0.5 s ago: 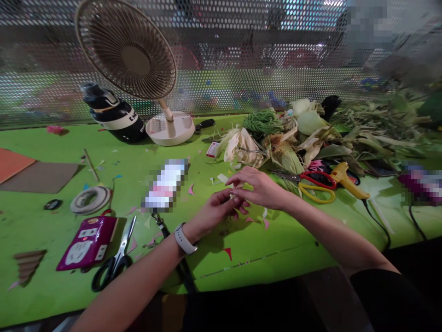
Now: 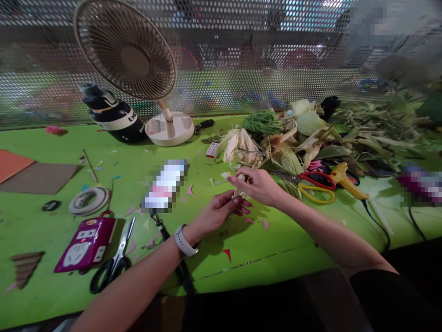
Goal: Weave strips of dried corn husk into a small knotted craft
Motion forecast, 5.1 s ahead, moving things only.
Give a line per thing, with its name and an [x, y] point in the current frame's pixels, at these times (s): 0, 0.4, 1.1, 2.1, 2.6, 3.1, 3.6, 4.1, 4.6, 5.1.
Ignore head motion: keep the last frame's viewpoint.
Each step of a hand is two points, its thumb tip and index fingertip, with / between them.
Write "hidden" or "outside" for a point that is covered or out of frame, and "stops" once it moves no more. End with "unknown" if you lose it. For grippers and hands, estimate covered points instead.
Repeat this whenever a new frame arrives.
pale woven corn husk strips: [237, 193] [240, 188] [239, 192] [228, 187] [221, 185] [226, 191] [227, 193] [227, 183] stops
left hand: [243, 200]/[248, 201] [238, 196]/[234, 196] [239, 201]/[233, 194] [228, 186]/[232, 191] [214, 179]/[220, 181] [218, 181]/[225, 183] [227, 185]/[228, 180] [222, 183]/[221, 173] [224, 184]/[230, 196] [224, 183]/[228, 190]
right hand: [231, 179]/[237, 185] [235, 175]/[240, 181] [236, 172]/[243, 178] [231, 176]/[237, 185] [233, 179]/[238, 187] [236, 199]/[243, 196] [230, 198]/[230, 196] [228, 188]/[231, 190] [229, 188]/[230, 185] [228, 185]/[234, 193]

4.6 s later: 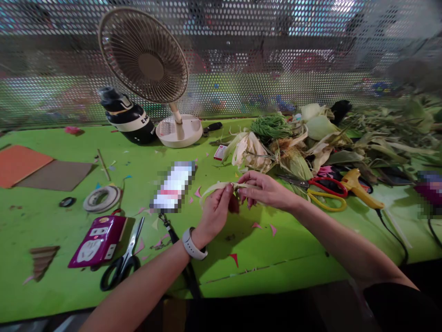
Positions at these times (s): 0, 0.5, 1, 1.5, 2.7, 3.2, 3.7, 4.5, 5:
left hand: [234, 187]/[239, 199] [234, 186]/[237, 193] [231, 185]/[235, 185] [236, 187]/[237, 186] [238, 187]/[238, 193] [243, 192]/[241, 196] [240, 191]/[241, 194] [232, 183]/[232, 182] [234, 184]/[234, 182]
right hand: [240, 191]/[239, 188] [238, 188]/[243, 196] [240, 181]/[242, 191] [240, 181]/[243, 190] [242, 182]/[241, 186] [241, 182]/[241, 188] [250, 172]/[248, 173] [227, 208]/[227, 204] [229, 203]/[232, 207]

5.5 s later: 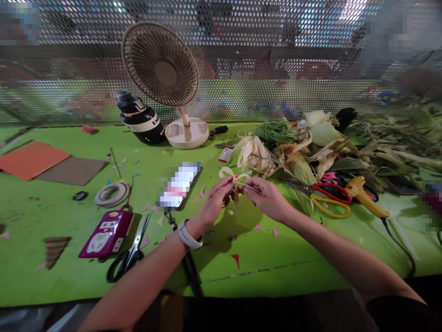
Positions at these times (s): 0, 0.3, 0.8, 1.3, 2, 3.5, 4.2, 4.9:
pale woven corn husk strips: [234, 182] [234, 185] [235, 183] [236, 184] [236, 184] [237, 187] [237, 187] [243, 189]
left hand: [233, 185]/[238, 182] [241, 190]/[241, 192] [236, 187]/[239, 187] [234, 185]/[242, 186] [235, 186]/[240, 195] [238, 188]/[237, 200] [237, 184]/[236, 187] [242, 192]/[243, 202]
right hand: [243, 190]/[244, 194] [242, 192]/[242, 197] [239, 193]/[237, 195] [237, 196]/[231, 194] [241, 191]/[237, 190] [244, 187]/[244, 184] [245, 196]/[238, 193] [248, 190]/[244, 189]

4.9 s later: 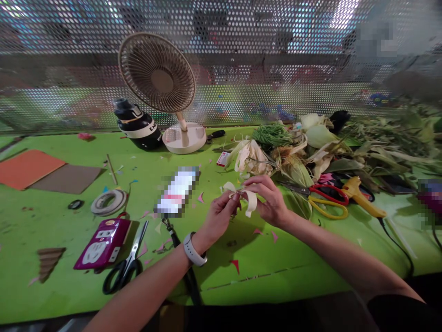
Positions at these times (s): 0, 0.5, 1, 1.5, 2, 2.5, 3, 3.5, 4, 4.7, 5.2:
pale woven corn husk strips: [241, 194] [238, 189] [237, 190] [235, 187] [242, 198] [246, 202] [247, 200] [249, 204] [251, 209] [250, 204] [249, 204]
left hand: [240, 197]/[241, 207] [244, 201]/[241, 216] [246, 203]/[244, 212] [239, 192]/[240, 199] [250, 203]/[251, 211] [253, 208]/[255, 217] [251, 209]/[251, 217] [253, 213]/[257, 219] [253, 219]/[259, 224] [251, 213]/[259, 213] [252, 216]/[255, 216]
right hand: [246, 195]/[242, 194] [244, 191]/[247, 196] [243, 191]/[245, 196] [242, 192]/[246, 195] [247, 200]/[248, 199] [246, 200]/[247, 198] [245, 191]/[247, 190] [244, 197]/[246, 195] [242, 204]/[244, 205] [241, 197]/[243, 196] [240, 196]/[242, 195]

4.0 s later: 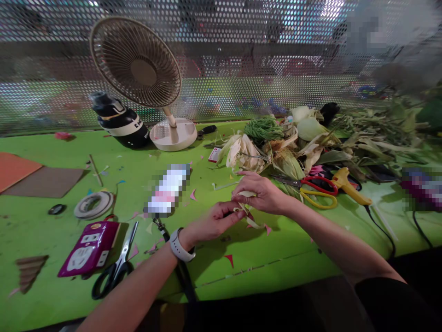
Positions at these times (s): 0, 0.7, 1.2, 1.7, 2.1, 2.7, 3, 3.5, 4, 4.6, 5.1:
pale woven corn husk strips: [242, 205] [241, 199] [241, 200] [241, 199] [241, 192] [239, 192] [239, 192] [233, 184] [233, 184] [229, 185] [229, 183]
left hand: [245, 214]/[252, 219] [243, 208]/[251, 207] [244, 211]/[247, 211] [245, 207]/[248, 209] [241, 199]/[247, 200] [242, 203]/[248, 200] [242, 204]/[247, 200] [230, 193]/[230, 188] [233, 194]/[235, 193] [235, 196]/[239, 195] [234, 191]/[234, 192]
right hand: [233, 200]/[235, 201] [232, 193]/[235, 192] [232, 192]/[234, 191] [232, 190]/[235, 190] [240, 179]/[241, 182] [237, 184]/[238, 183] [237, 182]/[239, 183] [241, 187]/[243, 180] [236, 191]/[239, 186] [235, 190]/[231, 189] [237, 188]/[235, 187]

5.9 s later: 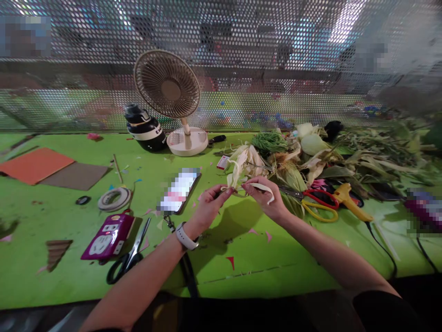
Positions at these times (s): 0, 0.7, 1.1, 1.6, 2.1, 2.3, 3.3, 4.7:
pale woven corn husk strips: [235, 186] [242, 195] [242, 192] [236, 190] [240, 192] [241, 197] [242, 206] [239, 199]
left hand: [234, 191]/[235, 191] [244, 207]/[250, 206] [247, 206]/[248, 207] [241, 200]/[242, 202] [245, 203]/[246, 208] [246, 207]/[247, 211] [245, 217]/[240, 222] [245, 207]/[245, 207]
right hand: [243, 188]/[244, 190] [240, 195]/[242, 197] [240, 192]/[241, 195] [241, 190]/[242, 200] [253, 178]/[245, 185] [247, 191]/[244, 199] [245, 211]/[246, 216] [244, 201]/[238, 201]

